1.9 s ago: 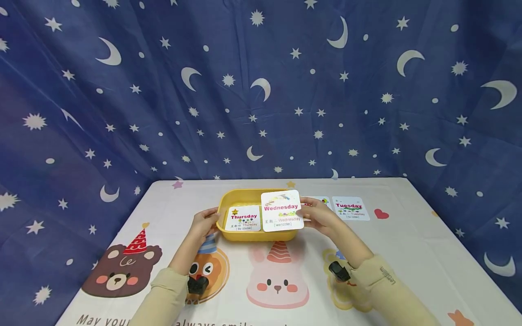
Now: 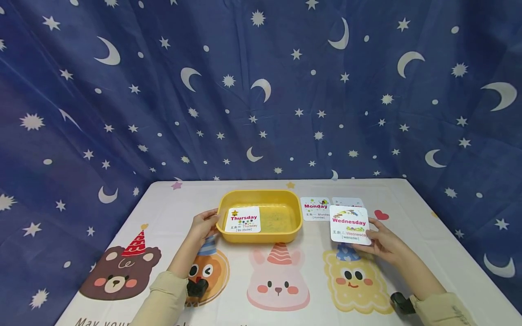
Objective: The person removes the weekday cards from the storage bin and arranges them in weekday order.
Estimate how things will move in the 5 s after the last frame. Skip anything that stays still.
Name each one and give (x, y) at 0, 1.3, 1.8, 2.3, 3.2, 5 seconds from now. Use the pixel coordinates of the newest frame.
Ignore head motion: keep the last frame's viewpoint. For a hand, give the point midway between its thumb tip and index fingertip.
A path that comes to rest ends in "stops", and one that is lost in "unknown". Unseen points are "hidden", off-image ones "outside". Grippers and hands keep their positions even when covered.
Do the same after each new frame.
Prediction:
Wednesday card: (350, 225) hidden hidden (387, 209) stops

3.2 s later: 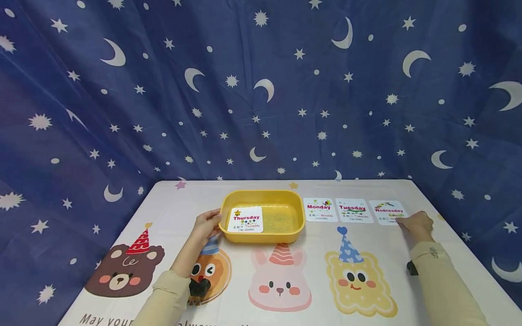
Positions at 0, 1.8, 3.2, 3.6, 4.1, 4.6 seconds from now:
right hand: (408, 220) (386, 213) (317, 203) (301, 205) (286, 205) (276, 209)

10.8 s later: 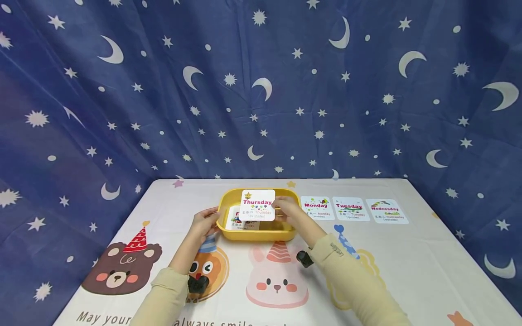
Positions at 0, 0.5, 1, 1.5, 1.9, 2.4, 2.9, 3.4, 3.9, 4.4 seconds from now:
Thursday card: (258, 205) (260, 207) (268, 208) (277, 207) (285, 208) (295, 214) (313, 222) (327, 231) (326, 238) (325, 239)
right hand: (270, 203) (272, 205) (282, 205) (290, 205) (298, 207) (309, 212) (325, 220) (336, 229) (336, 237) (338, 237)

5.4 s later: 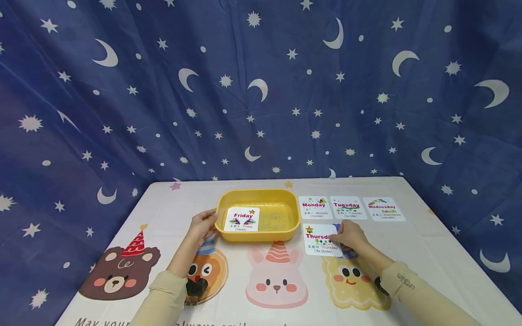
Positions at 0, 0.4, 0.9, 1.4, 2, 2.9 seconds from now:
right hand: (335, 237) (335, 234) (327, 224) (307, 216) (280, 212) (261, 210)

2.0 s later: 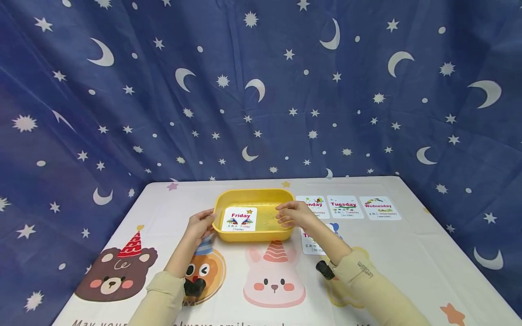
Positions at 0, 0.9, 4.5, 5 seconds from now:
right hand: (277, 211) (259, 210) unknown

